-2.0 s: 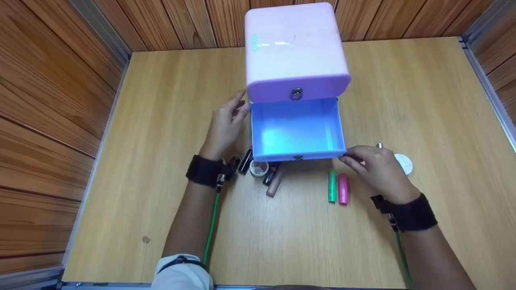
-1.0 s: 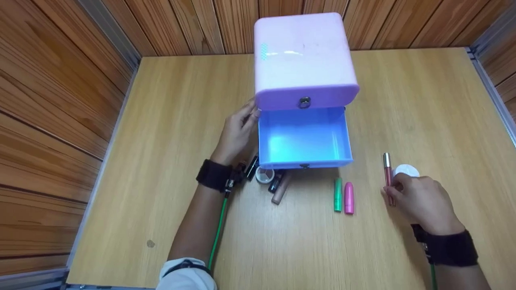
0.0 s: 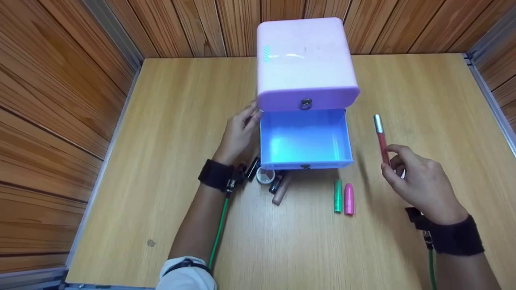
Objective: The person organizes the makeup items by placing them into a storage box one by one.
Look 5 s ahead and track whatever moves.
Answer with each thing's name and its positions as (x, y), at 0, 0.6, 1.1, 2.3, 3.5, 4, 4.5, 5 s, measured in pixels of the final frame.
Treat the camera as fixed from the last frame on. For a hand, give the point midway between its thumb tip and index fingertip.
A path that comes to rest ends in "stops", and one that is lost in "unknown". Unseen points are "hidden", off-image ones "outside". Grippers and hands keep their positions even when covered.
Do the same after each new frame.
red lip pencil with silver cap: (383, 145) (314, 138) (286, 136) (274, 141) (282, 144) stops
right hand: (387, 159) (325, 149) (293, 139) (273, 150) (309, 145) (361, 163) (359, 182) (350, 192)

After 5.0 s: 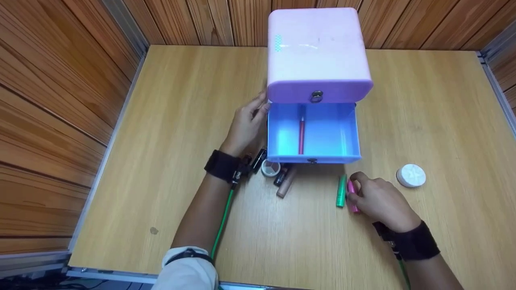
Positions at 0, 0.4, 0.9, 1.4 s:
pink lip balm tube: (352, 197) (367, 176) (324, 133) (302, 140)
right hand: (355, 188) (364, 166) (329, 124) (304, 133)

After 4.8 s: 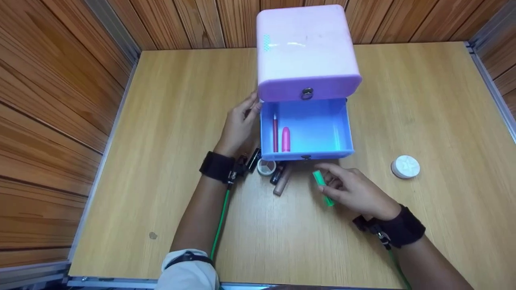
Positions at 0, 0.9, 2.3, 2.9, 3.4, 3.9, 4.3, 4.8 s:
green lip balm tube: (323, 188) (329, 143) (293, 138) stops
taupe lipstick tube: (282, 180) (282, 180) (282, 180) (282, 180) (281, 186) (288, 194) (290, 190) (296, 175)
right hand: (320, 179) (334, 132) (296, 132) (292, 174) (288, 185) (293, 194) (296, 192) (296, 181)

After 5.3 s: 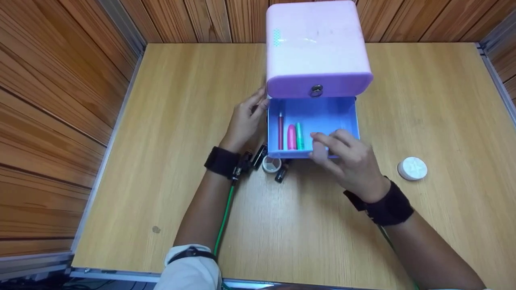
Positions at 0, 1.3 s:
taupe lipstick tube: (318, 147) (308, 134)
right hand: (316, 145) (310, 132)

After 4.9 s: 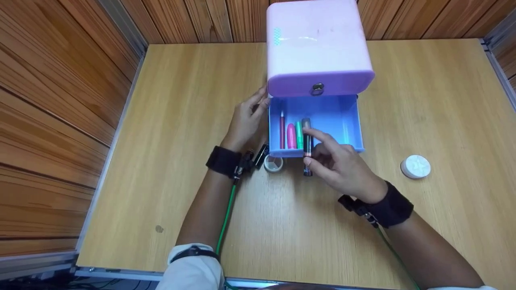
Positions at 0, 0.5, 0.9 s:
black lipstick with silver band: (308, 155) (323, 125) (322, 124)
right hand: (308, 148) (325, 118) (321, 117)

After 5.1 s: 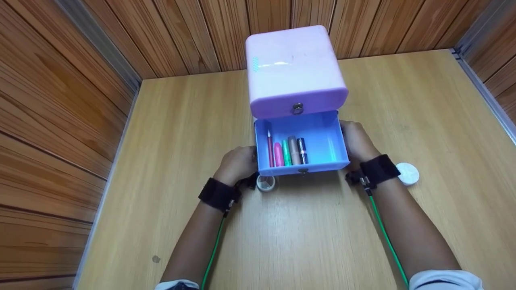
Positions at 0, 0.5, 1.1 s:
glossy black lipstick: (252, 177) (247, 167) (245, 147)
left hand: (262, 163) (257, 154) (251, 131)

